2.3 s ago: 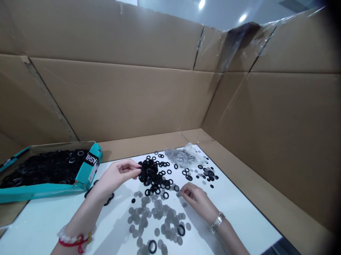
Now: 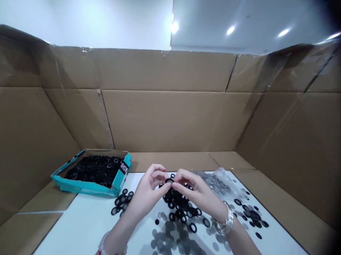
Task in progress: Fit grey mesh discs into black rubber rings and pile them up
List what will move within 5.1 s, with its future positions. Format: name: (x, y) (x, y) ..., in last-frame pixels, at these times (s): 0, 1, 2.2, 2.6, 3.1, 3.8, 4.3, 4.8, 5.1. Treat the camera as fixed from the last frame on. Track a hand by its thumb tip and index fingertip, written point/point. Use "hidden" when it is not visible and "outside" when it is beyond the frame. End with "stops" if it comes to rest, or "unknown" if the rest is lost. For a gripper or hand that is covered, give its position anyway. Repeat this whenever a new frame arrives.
black rubber ring: (169, 182) (169, 186) (173, 181) (175, 182) (174, 182) (173, 182) (172, 187) (120, 200) hidden
grey mesh disc: (169, 183) (170, 187) (173, 182) (175, 183) (174, 183) (173, 183) (171, 187) (120, 200) hidden
left hand: (173, 183)/(166, 174) (172, 186)/(167, 178) (173, 181)/(175, 178) (173, 182)/(173, 184) (173, 179)/(171, 181) (177, 184)/(175, 187) (173, 187)/(171, 196) (121, 204)/(119, 202) (151, 198)/(152, 193)
right hand: (172, 183)/(176, 188) (173, 183)/(180, 193) (177, 182)/(179, 188) (178, 184)/(181, 190) (178, 183)/(179, 188) (178, 181)/(179, 188) (174, 191)/(169, 187) outside/(166, 246) outside/(168, 254)

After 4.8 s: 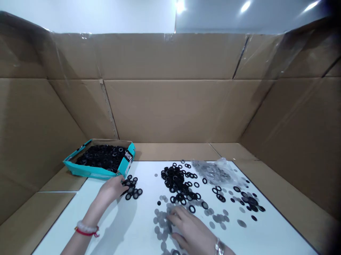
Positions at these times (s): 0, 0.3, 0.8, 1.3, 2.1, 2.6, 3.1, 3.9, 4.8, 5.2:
black rubber ring: hidden hidden (168, 180) (169, 179) (165, 166) (167, 169) (166, 164) (167, 166) (169, 168) (169, 169)
grey mesh disc: hidden hidden (183, 209) (239, 191) (166, 168) (167, 171) (167, 166) (168, 167) (169, 169) (170, 169)
left hand: (126, 187)/(125, 185) (153, 182)/(154, 178) (168, 183)/(170, 180) (168, 182)/(169, 180) (169, 169)/(165, 165) (170, 172)/(166, 166) (166, 165)/(162, 159) (170, 166)/(169, 164) (168, 168)/(169, 170) (171, 169)/(169, 170)
right hand: (177, 235)/(167, 221) (178, 229)/(168, 228) (192, 211)/(192, 218) (232, 198)/(226, 192) (166, 167)/(170, 173) (168, 166)/(171, 174) (169, 166)/(170, 171) (172, 169)/(173, 174) (174, 171)/(178, 177) (172, 171)/(177, 178)

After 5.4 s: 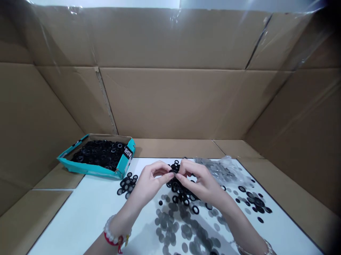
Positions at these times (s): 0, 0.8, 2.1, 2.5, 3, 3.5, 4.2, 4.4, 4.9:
black rubber ring: (174, 172) (173, 173) (173, 176) (176, 181) (150, 207) hidden hidden hidden hidden
grey mesh disc: (174, 173) (173, 174) (173, 177) (176, 181) (150, 207) hidden hidden hidden hidden
left hand: (177, 173)/(172, 175) (176, 173)/(175, 179) (181, 183)/(172, 189) (179, 181)/(176, 190) (152, 203)/(147, 205) (146, 178)/(148, 175) (155, 174)/(159, 177) (154, 175)/(161, 175) (170, 188)/(176, 186)
right hand: (178, 174)/(186, 183) (177, 174)/(180, 181) (176, 182)/(167, 174) (175, 189)/(168, 183) (168, 205)/(152, 199) (186, 229)/(172, 222) (183, 230)/(175, 230) (185, 230)/(179, 235) (195, 226)/(187, 230)

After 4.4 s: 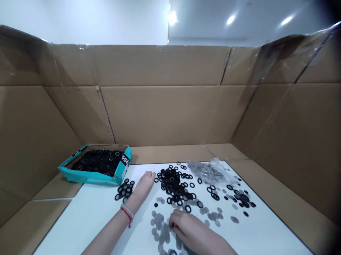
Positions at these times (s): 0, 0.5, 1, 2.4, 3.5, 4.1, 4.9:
black rubber ring: hidden hidden hidden (177, 182) (180, 186) (169, 197) (173, 168)
grey mesh disc: hidden (181, 221) (182, 207) (184, 184) (182, 185) (179, 179) (173, 170)
left hand: (150, 179)/(156, 179) (164, 190)/(170, 188) (165, 184)/(170, 182) (176, 181)/(179, 182) (184, 187)/(182, 191) (174, 200)/(170, 204) (173, 165)/(169, 170)
right hand: (177, 226)/(172, 232) (186, 222)/(179, 226) (187, 208)/(182, 213) (185, 186)/(182, 186) (184, 185)/(182, 187) (207, 179)/(205, 180) (176, 170)/(174, 164)

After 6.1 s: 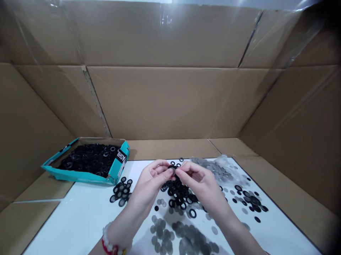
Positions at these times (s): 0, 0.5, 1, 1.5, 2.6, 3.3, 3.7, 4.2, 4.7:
black rubber ring: (173, 169) (172, 167) (176, 174) (171, 169) (175, 170) (174, 172) (174, 174) (176, 178) (179, 183)
grey mesh disc: (174, 171) (173, 169) (177, 175) (172, 171) (175, 171) (175, 173) (174, 175) (176, 178) (179, 183)
left hand: (175, 169)/(170, 165) (176, 168)/(170, 162) (181, 177)/(176, 166) (175, 169)/(171, 162) (174, 170)/(175, 171) (178, 174)/(176, 174) (173, 172)/(173, 176) (178, 179)/(177, 185) (179, 183)/(177, 194)
right hand: (176, 170)/(179, 178) (177, 171)/(177, 178) (180, 174)/(183, 182) (176, 172)/(175, 177) (181, 174)/(186, 182) (178, 174)/(180, 180) (178, 175)/(179, 181) (180, 176)/(184, 188) (178, 186)/(177, 183)

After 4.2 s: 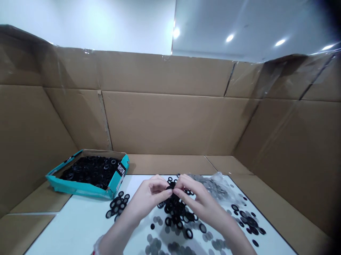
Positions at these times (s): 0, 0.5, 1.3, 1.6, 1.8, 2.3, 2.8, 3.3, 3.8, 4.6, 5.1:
black rubber ring: hidden hidden (153, 197) (154, 196) (152, 194) (161, 187) (169, 183) (165, 178) (167, 183) (169, 180) (170, 185)
grey mesh disc: hidden hidden hidden hidden outside (168, 194) (169, 185) (166, 180) (167, 184) (169, 181) (170, 186)
left hand: (174, 189)/(172, 195) (175, 193)/(172, 204) (136, 207)/(139, 199) (154, 198)/(156, 197) (151, 196)/(155, 194) (164, 189)/(161, 187) (172, 188)/(169, 181) (167, 178)/(162, 172) (166, 182)/(168, 185) (170, 180)/(169, 179) (172, 186)/(172, 188)
right hand: (175, 187)/(178, 198) (173, 197)/(173, 194) outside unknown

